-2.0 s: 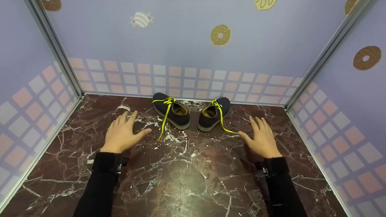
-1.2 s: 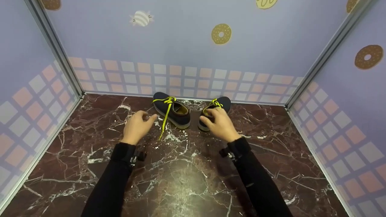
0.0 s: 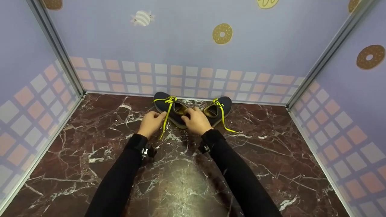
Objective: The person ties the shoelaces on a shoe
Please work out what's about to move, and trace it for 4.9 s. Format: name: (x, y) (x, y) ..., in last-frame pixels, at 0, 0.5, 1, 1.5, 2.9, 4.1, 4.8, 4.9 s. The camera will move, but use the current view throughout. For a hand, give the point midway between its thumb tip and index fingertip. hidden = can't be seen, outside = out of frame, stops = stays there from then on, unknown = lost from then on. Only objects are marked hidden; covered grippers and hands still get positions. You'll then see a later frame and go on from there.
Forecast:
dark sneaker with yellow laces: (172, 110) (172, 113) (174, 117) (173, 118) (185, 147) (192, 161) stops
left hand: (162, 113) (164, 112) (167, 115) (166, 116) (176, 144) (184, 159) stops
right hand: (182, 111) (178, 118) (177, 119) (179, 115) (194, 150) (201, 167) (202, 166) (202, 162)

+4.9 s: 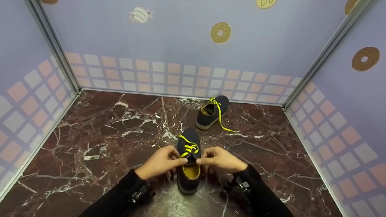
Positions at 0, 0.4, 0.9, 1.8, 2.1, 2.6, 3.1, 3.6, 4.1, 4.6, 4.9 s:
left hand: (181, 157) (182, 156) (181, 158) (166, 144) (159, 139) (160, 141) (178, 155) (177, 153) (175, 139) (177, 141) (170, 136)
right hand: (198, 161) (196, 149) (195, 149) (206, 138) (209, 137) (206, 141) (197, 152) (199, 150) (201, 139) stops

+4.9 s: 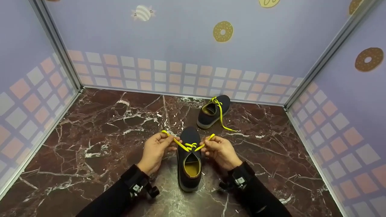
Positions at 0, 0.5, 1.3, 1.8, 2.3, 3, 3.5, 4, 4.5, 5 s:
left hand: (171, 134) (173, 127) (179, 129) (180, 118) (188, 121) (193, 121) (197, 121) (198, 122) stops
right hand: (203, 139) (205, 133) (200, 133) (204, 122) (206, 119) (202, 111) (199, 106) (197, 105) stops

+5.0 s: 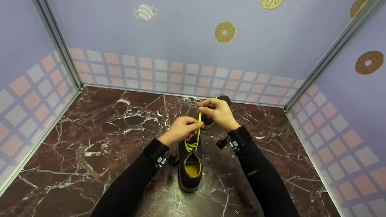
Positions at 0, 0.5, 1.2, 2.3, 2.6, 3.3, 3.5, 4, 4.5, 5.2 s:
left hand: (201, 124) (201, 124) (199, 124) (194, 130) (194, 129) stops
right hand: (197, 105) (198, 105) (201, 123) (212, 124) (209, 131) (203, 136) (201, 135) (198, 136) (201, 135) (196, 135)

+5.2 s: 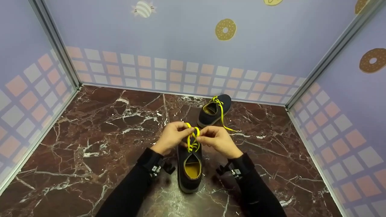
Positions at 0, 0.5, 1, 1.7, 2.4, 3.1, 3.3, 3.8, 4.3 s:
left hand: (191, 129) (191, 129) (191, 128) (192, 129) (188, 128) (173, 142) (173, 142) (178, 142) (185, 149)
right hand: (196, 136) (196, 138) (199, 138) (192, 143) (209, 139) (221, 146) (218, 145) (200, 147) (199, 148)

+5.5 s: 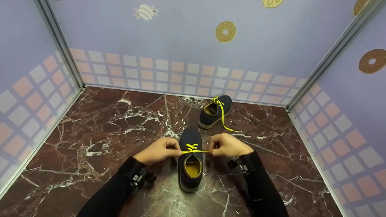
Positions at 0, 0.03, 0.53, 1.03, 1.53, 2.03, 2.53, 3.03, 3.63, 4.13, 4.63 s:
left hand: (180, 152) (179, 152) (179, 143) (180, 152) (180, 149) (182, 134) (182, 140) stops
right hand: (210, 150) (210, 150) (205, 149) (200, 151) (200, 151) (201, 150) (201, 149) (201, 144) (202, 132) (189, 124) (195, 129)

